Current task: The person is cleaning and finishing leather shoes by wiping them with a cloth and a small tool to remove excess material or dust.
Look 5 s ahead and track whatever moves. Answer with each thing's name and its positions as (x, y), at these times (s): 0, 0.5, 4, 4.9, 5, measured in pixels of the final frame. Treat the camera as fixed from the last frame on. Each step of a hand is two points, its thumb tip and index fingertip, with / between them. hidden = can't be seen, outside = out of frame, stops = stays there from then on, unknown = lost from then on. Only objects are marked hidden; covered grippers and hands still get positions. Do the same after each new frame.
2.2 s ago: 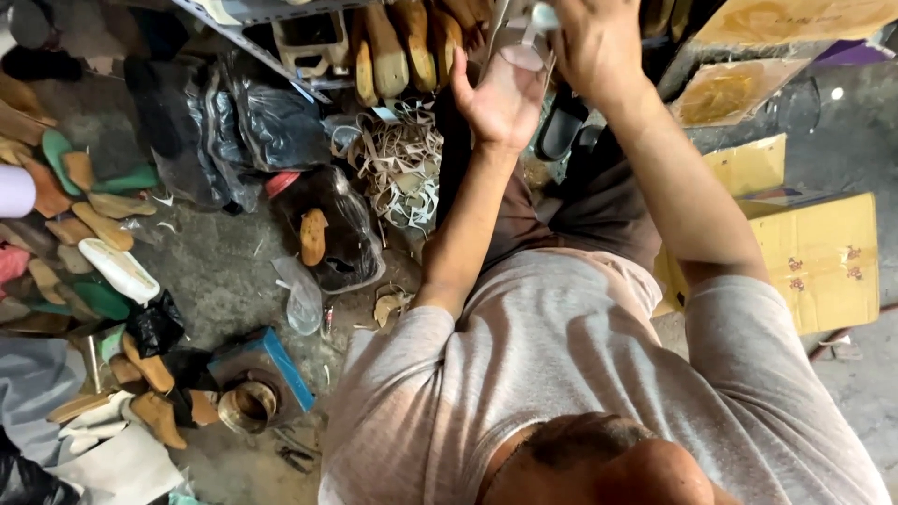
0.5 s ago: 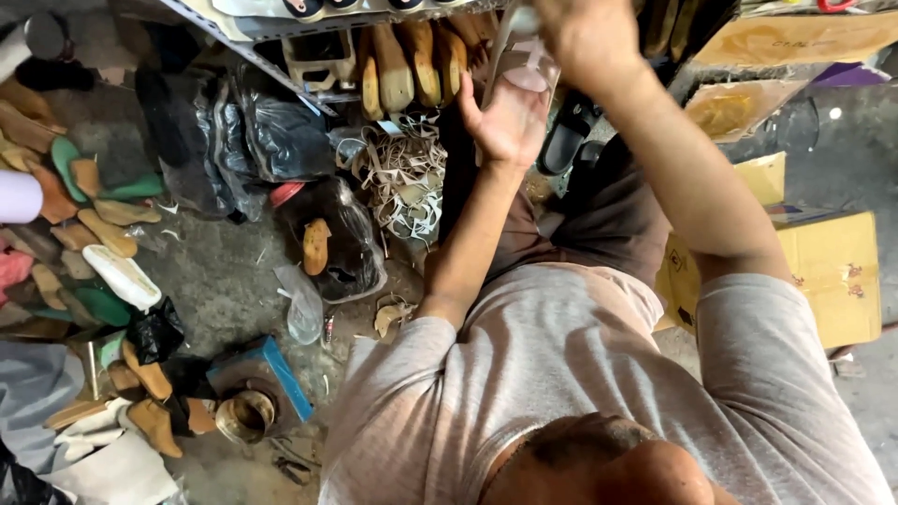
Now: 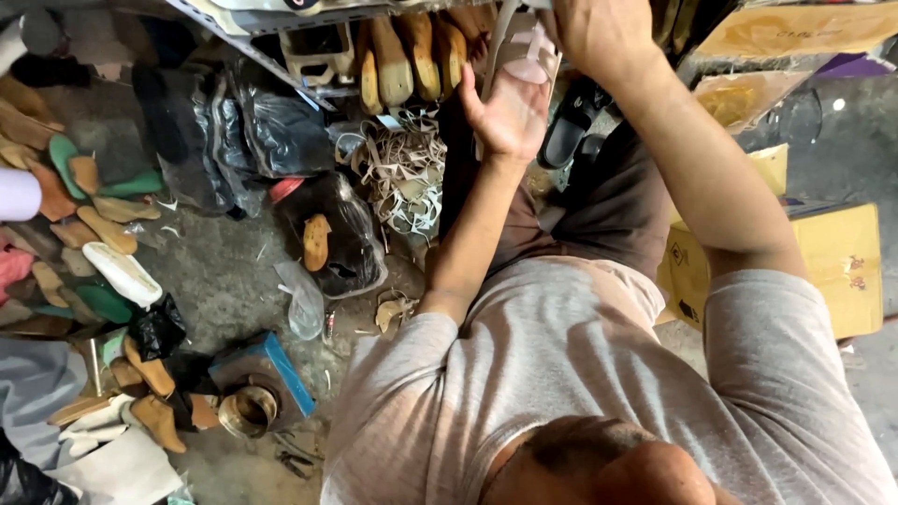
beige, pink and navy sandal: (515, 70) (514, 87) (515, 69) (549, 58) (551, 58)
folded white cloth: (513, 36) (497, 63) hidden outside outside
left hand: (464, 66)/(521, 30) (468, 63)/(520, 23) outside/(543, 0) (489, 33)/(538, 19) (490, 31)/(527, 8)

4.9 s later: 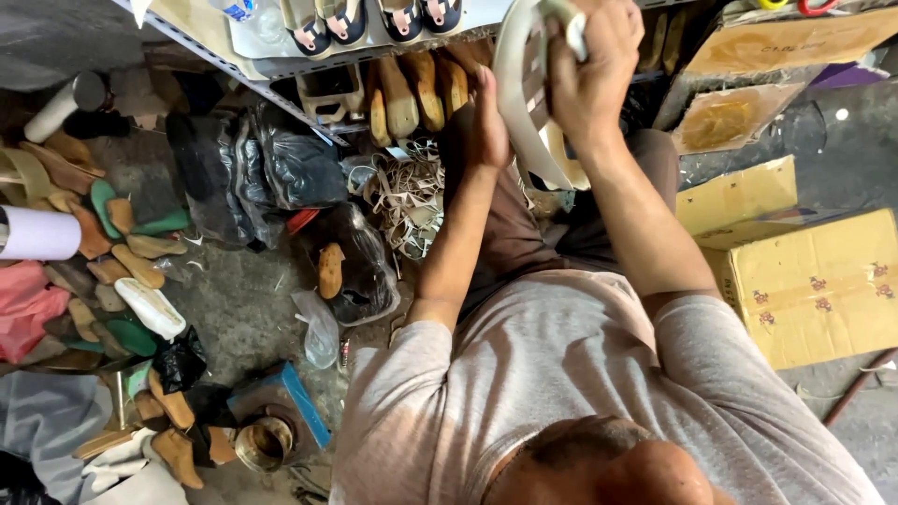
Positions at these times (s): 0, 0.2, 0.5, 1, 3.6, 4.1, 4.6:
beige, pink and navy sandal: (536, 91) (538, 91) (542, 101) (543, 106) (547, 145) (537, 84) (540, 72)
folded white cloth: (574, 31) (578, 31) (585, 21) (587, 18) hidden (546, 62) (537, 73)
left hand: (478, 73)/(524, 58) (480, 71)/(514, 49) (476, 69)/(513, 54) (493, 69)/(528, 54) (506, 174)/(520, 158) (499, 96)/(532, 77) (502, 71)/(504, 23)
right hand: (558, 27)/(544, 20) (563, 29)/(548, 28) (574, 12)/(583, 30) (589, 21)/(581, 31) unknown

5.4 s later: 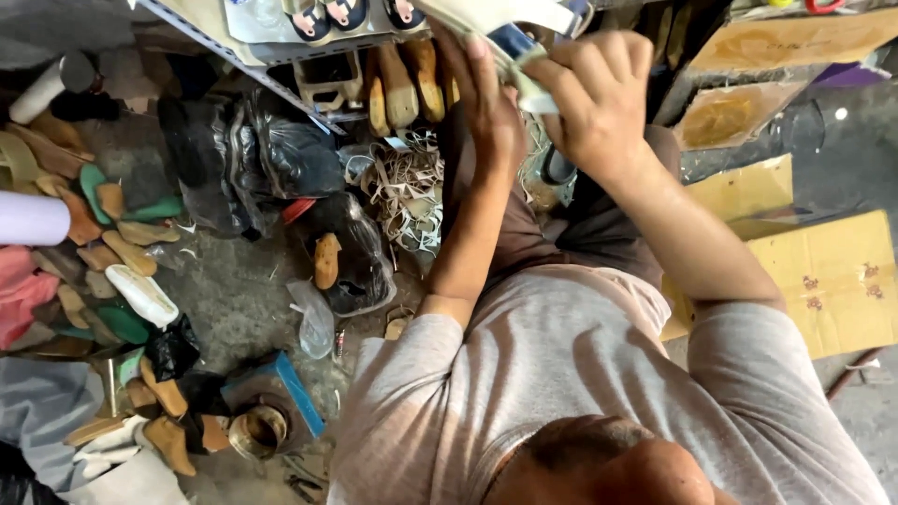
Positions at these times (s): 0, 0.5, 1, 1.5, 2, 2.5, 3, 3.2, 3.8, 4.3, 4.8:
beige, pink and navy sandal: (498, 17) (461, 40) (483, 49) (489, 38) (479, 47) (491, 48) (522, 60) (520, 52) (515, 55) (523, 60) (523, 47)
folded white cloth: (533, 93) (587, 75) (579, 69) (572, 104) (586, 83) (590, 74) (567, 98) (536, 123) (562, 90) (566, 98) (545, 114)
left hand: (474, 52)/(432, 16) (493, 86)/(495, 45) (488, 88)/(524, 56) (477, 83)/(516, 55) (496, 94)/(500, 58) (472, 88)/(514, 54) (484, 70)/(530, 68) (476, 67)/(538, 53) (480, 76)/(536, 61) (460, 85)/(537, 82) (487, 78)/(525, 88)
right hand: (539, 94)/(536, 60) (590, 67)/(573, 49) (578, 58)/(573, 47) (571, 88)/(566, 74) (586, 66)/(585, 53) (592, 58)/(582, 56) (544, 85)/(550, 78) (538, 104)/(529, 95) (555, 79)/(545, 75) (558, 86)/(548, 76) (540, 98)/(535, 85)

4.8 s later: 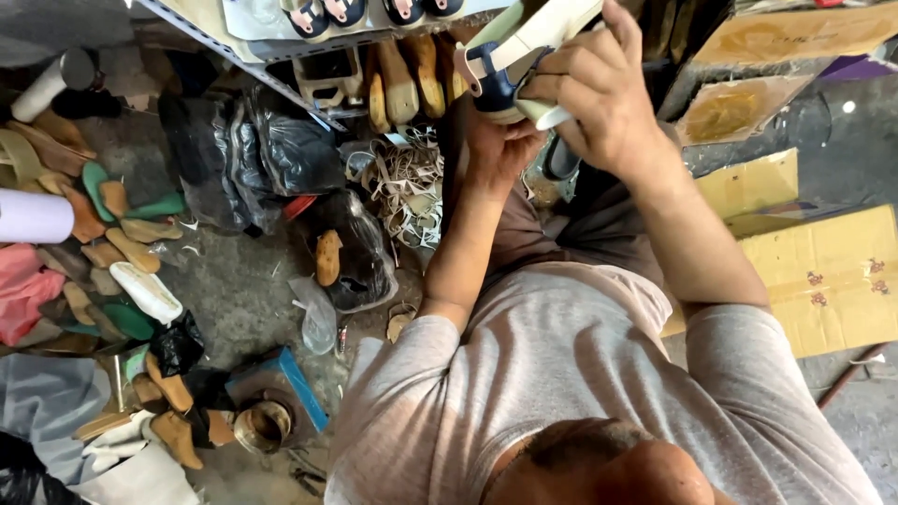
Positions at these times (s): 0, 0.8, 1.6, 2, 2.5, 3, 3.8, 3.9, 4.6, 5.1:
beige, pink and navy sandal: (523, 39) (526, 45) (527, 51) (534, 49) (540, 49) (533, 46) (532, 49) (528, 49) (535, 50) (528, 45)
folded white cloth: (543, 112) (554, 85) (582, 41) (590, 67) (593, 74) (577, 73) (577, 62) (573, 75) (585, 55) (555, 103)
left hand: (486, 72)/(525, 82) (488, 63)/(533, 56) (491, 65)/(546, 72) (493, 61)/(553, 65) (501, 55)/(552, 48) (488, 58)/(535, 61) (491, 60)/(537, 60) (490, 63)/(537, 59) (502, 64)/(550, 79) (489, 53)/(529, 56)
right hand: (538, 96)/(533, 82) (536, 60)/(534, 62) (573, 38)/(576, 43) (575, 76)/(583, 69) (573, 79)/(586, 71) (561, 71)/(576, 54) (563, 52)/(547, 38) (560, 62)/(547, 39) (566, 45)/(584, 39) (548, 89)/(551, 79)

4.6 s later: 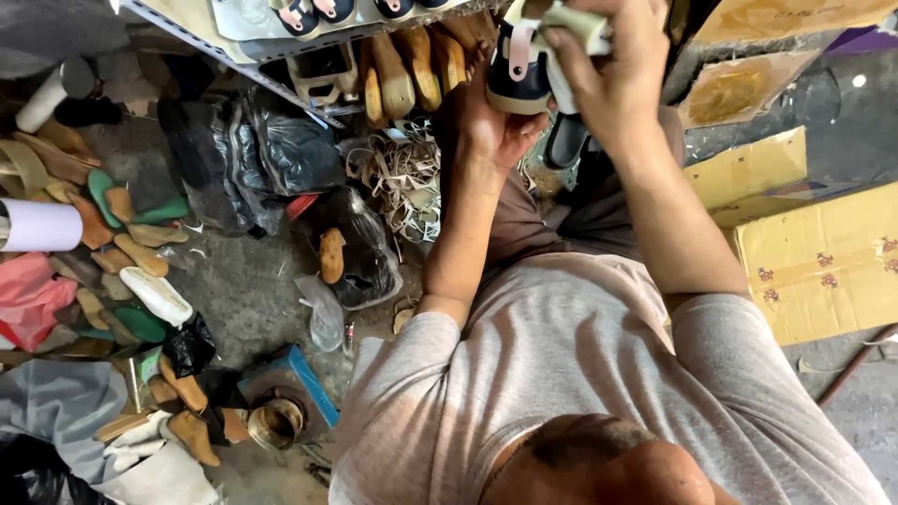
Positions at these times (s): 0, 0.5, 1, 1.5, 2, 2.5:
beige, pink and navy sandal: (525, 39) (516, 34) (491, 21) (492, 24) (503, 37) (507, 34)
folded white cloth: (572, 42) (544, 93) (558, 67) (580, 48) (593, 73) (584, 69)
left hand: (492, 55)/(541, 68) (478, 45)/(518, 46) (459, 60)/(487, 30) (461, 66)/(436, 30) (473, 64)/(443, 24) (484, 68)/(449, 29)
right hand: (553, 32)/(571, 26) (537, 78)/(539, 68) (550, 63)/(554, 44) (563, 85)/(573, 34) (577, 65)/(572, 60) (581, 62)/(582, 55)

